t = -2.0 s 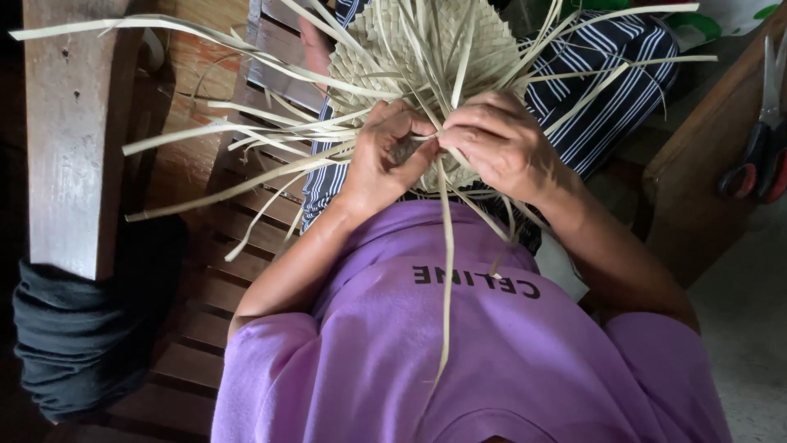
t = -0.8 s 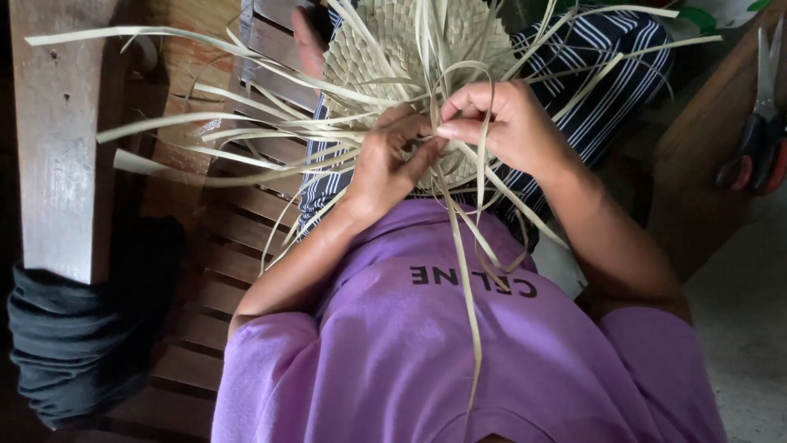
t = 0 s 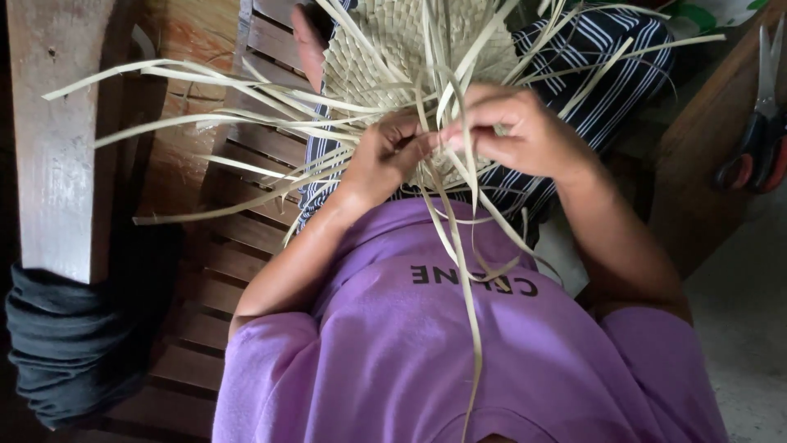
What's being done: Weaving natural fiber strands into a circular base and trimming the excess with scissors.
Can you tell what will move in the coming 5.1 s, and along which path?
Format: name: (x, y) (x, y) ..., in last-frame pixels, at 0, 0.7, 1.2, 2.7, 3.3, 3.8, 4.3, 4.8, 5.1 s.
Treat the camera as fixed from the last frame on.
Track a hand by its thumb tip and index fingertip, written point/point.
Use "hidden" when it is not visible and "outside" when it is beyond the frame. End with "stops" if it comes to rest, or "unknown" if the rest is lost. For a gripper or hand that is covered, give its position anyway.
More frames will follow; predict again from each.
round woven straw piece with loose strands: (418, 86) (418, 86) (415, 86) (422, 84) (420, 84) (431, 78) (431, 88) stops
left hand: (442, 140)/(450, 147) (452, 152)/(457, 136) (450, 160)/(460, 149) (460, 150)/(466, 139) (462, 118)/(459, 128) (424, 2)/(404, 38) (445, 90)/(426, 114) (456, 103)/(434, 124) (458, 112)/(443, 134)
right hand: (458, 143)/(447, 142) (446, 114)/(450, 115) (449, 103)/(461, 101) (441, 127)/(453, 113) (425, 165)/(433, 126) (465, 141)/(462, 137) outside (557, 152)/(563, 146) (476, 81)/(476, 75)

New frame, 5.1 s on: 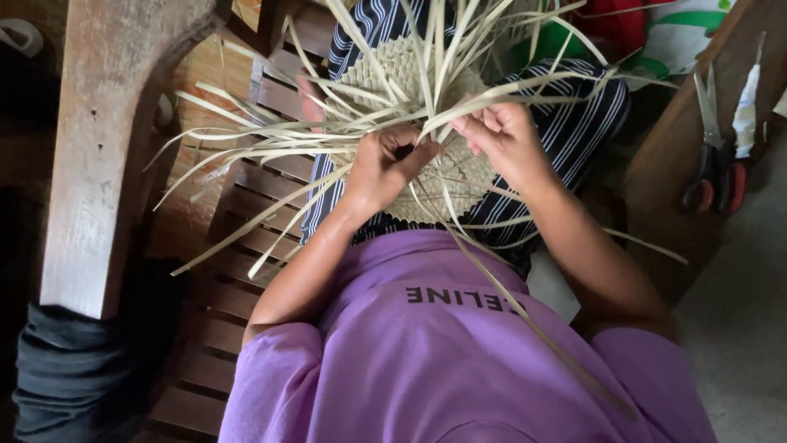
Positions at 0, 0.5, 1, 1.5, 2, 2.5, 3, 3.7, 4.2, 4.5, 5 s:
round woven straw piece with loose strands: (416, 130) (415, 127) (413, 126) (412, 125) (411, 124) (409, 133) (407, 144) (419, 142) (422, 140) (420, 134) (414, 126)
left hand: (439, 149)/(427, 169) (434, 141)/(422, 163) (421, 122)/(415, 165) (406, 169)/(419, 159) (237, 147)/(181, 92) (421, 154)/(410, 157) (427, 159)/(421, 146) (377, 151)/(372, 150) (421, 171)/(420, 157) (270, 136)/(275, 133) (412, 157)/(402, 152)
right hand: (454, 125)/(455, 119) (446, 131)/(445, 134) (439, 155)/(431, 153) (427, 153)/(426, 148) (431, 147)/(437, 151) (427, 155)/(429, 150) (439, 155)/(441, 153) (435, 164)/(439, 163) (440, 162)/(445, 159) (438, 158)/(443, 159) (442, 144)/(436, 142)

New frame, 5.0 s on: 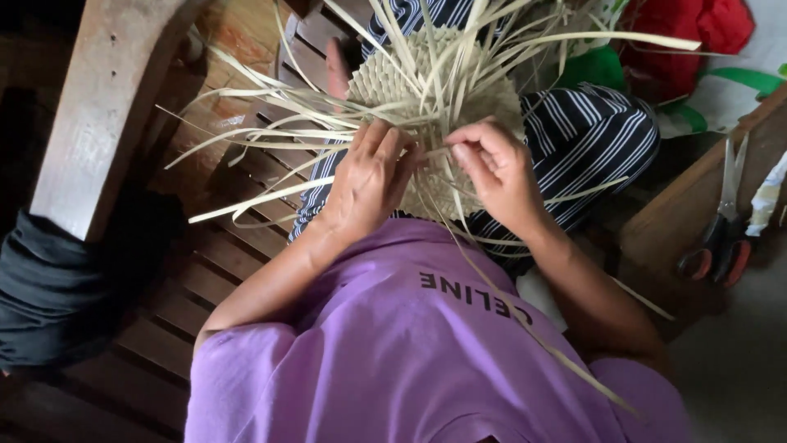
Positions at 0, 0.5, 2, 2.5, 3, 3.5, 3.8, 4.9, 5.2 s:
round woven straw piece with loose strands: (433, 123) (434, 125) (433, 114) (430, 110) (430, 107) (433, 112) (433, 110) (424, 108) (424, 110)
left hand: (424, 153)/(415, 146) (427, 153)/(412, 159) (460, 142)/(455, 143) (438, 136)/(448, 129) (457, 151)/(462, 148) (451, 147)/(456, 146) (453, 146)/(453, 149) (458, 158)/(449, 158) (453, 139)/(436, 153)
right hand: (457, 147)/(451, 144) (445, 157)/(445, 147) (476, 145)/(475, 133) (483, 134)/(480, 128) (466, 137)/(467, 128) (467, 153)/(463, 155) (459, 163)/(459, 159) (467, 124)/(466, 130) unknown

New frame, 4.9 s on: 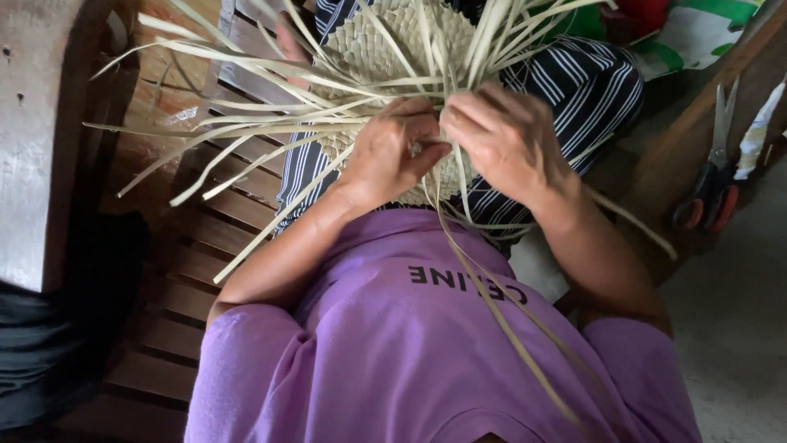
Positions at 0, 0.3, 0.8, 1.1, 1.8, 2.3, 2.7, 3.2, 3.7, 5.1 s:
left hand: (448, 150)/(439, 151) (441, 131)/(424, 149) (437, 137)/(430, 140) (437, 142)/(429, 151) (445, 158)/(429, 160) (427, 142)/(426, 160) (433, 152)/(424, 164) (440, 155)/(430, 155) (434, 164)/(431, 166) (429, 143)/(425, 166)

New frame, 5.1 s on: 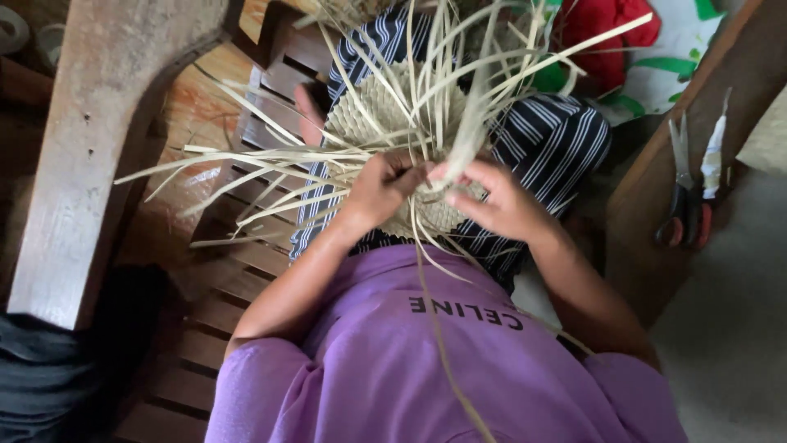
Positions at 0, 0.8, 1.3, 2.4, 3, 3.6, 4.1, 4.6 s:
round woven straw piece with loose strands: (408, 148) (389, 186) (358, 235) (405, 229) (436, 182) (425, 137) (418, 131) (432, 137)
left hand: (428, 172)/(426, 192) (389, 201)/(387, 209) (332, 248)/(336, 256) (389, 227)/(379, 234) (456, 200)/(445, 197) (427, 105)/(382, 49) (388, 88)/(380, 57) (385, 82)/(382, 64)
right hand: (438, 201)/(444, 186) (477, 199)/(501, 168) (430, 241)/(423, 237) (494, 233)/(466, 214) (505, 187)/(503, 177) (497, 150)/(506, 131) (479, 150)/(494, 132) (487, 157)/(505, 129)

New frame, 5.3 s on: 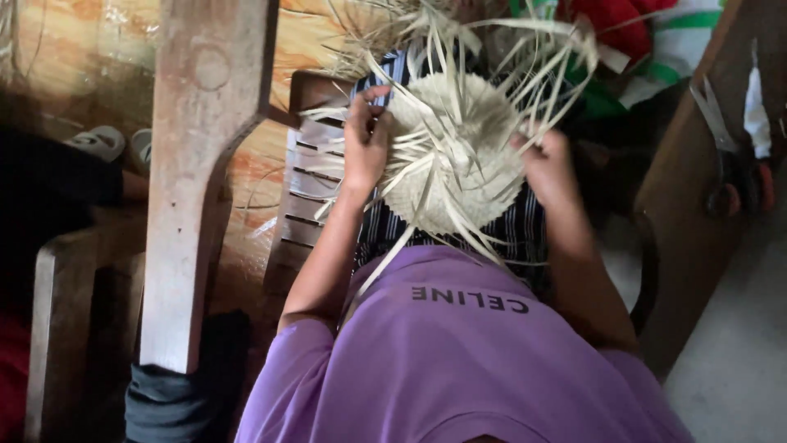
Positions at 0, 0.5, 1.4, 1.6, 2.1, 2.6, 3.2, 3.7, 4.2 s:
round woven straw piece with loose strands: (453, 153) (454, 159) (459, 167) (458, 164) (451, 151) (450, 148) (451, 147) (453, 151) (455, 152)
left hand: (387, 116)/(388, 89) (390, 133)/(374, 106) (473, 121)/(458, 141) (460, 111)/(451, 137) (450, 151)/(427, 163) (435, 158)/(417, 171) (434, 159)/(422, 162) (436, 136)/(438, 130) unknown
right hand: (512, 137)/(516, 123) (517, 156)/(526, 146) (447, 175)/(488, 116) (474, 167)/(482, 126) (523, 228)/(524, 180) (437, 168)/(443, 152) (440, 161)/(433, 147) (437, 156)/(439, 155) (436, 165)/(431, 150)

